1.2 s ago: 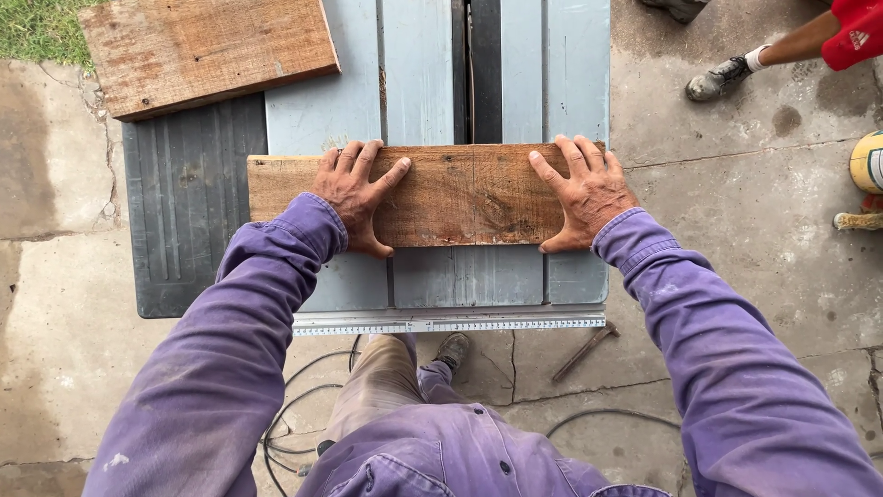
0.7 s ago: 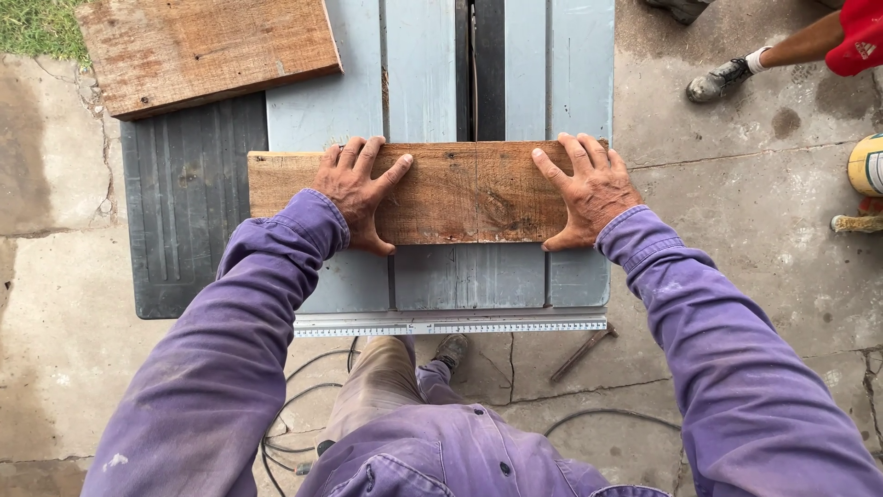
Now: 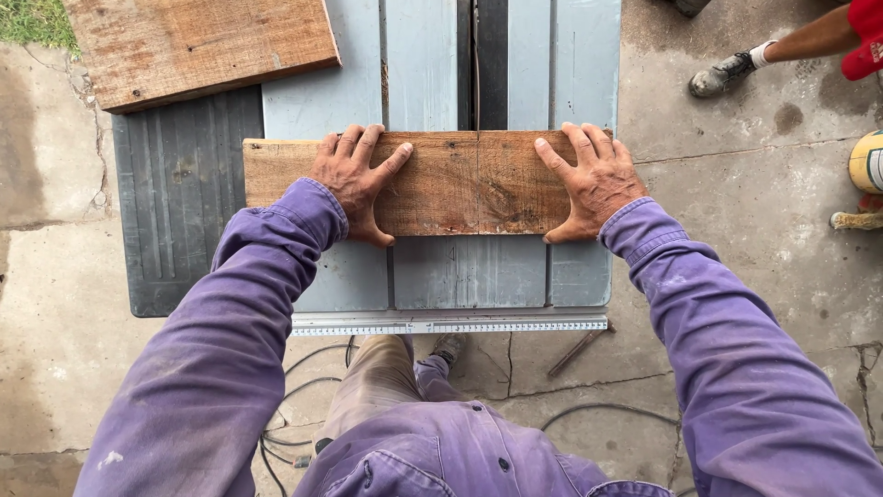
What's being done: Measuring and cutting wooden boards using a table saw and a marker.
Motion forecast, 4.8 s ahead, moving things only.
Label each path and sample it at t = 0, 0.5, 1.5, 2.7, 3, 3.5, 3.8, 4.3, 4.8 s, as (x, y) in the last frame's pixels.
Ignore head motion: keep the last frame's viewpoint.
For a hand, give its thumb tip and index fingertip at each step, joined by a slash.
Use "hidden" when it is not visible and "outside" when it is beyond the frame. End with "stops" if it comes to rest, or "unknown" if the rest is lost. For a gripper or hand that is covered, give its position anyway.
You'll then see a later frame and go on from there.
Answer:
narrow wooden board: (414, 185) (413, 176) (411, 166) (407, 153) (406, 149) (408, 140) (405, 134) (405, 128) (404, 122)
left hand: (384, 239)/(407, 145) (382, 230)/(408, 134) (382, 220)/(406, 123) (386, 217)/(407, 112) (387, 213)/(407, 108) (386, 204)/(407, 99) (385, 198)/(406, 92) (386, 192)/(407, 86) (385, 187)/(407, 78)
right hand: (552, 236)/(538, 142) (551, 229)/(539, 134) (551, 220)/(539, 124) (551, 214)/(538, 108) (551, 210)/(538, 104) (553, 201)/(539, 94) (553, 196)/(538, 89) (552, 191)/(538, 82) (552, 184)/(539, 74)

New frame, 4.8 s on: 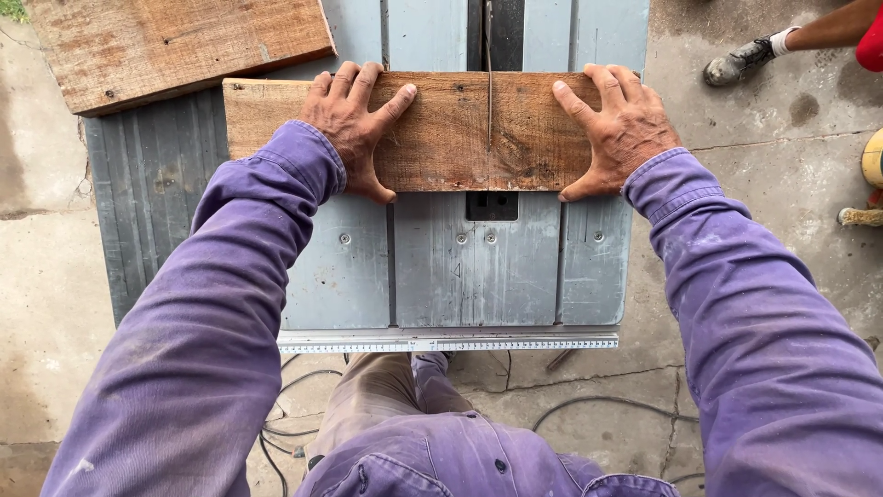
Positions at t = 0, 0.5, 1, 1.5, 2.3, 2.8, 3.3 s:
narrow wooden board: (408, 133) (405, 123) (396, 114) (361, 104) (313, 151) (305, 205) (305, 205)
short wooden offcut: hidden hidden hidden (562, 104) (690, 41) outside outside
wide thick wooden board: (181, 37) (181, 37) (181, 37) (181, 37) (181, 37) (181, 37) outside
left hand: (388, 204)/(413, 88) (387, 196)/(411, 79) (387, 185)/(412, 66) (386, 177)/(412, 56) (355, 224)/(343, 106) (225, 74)/outside (192, 67)/outside
right hand: (568, 203)/(559, 85) (567, 196)/(558, 76) (568, 187)/(559, 67) (570, 180)/(559, 58) (646, 128)/outside unknown

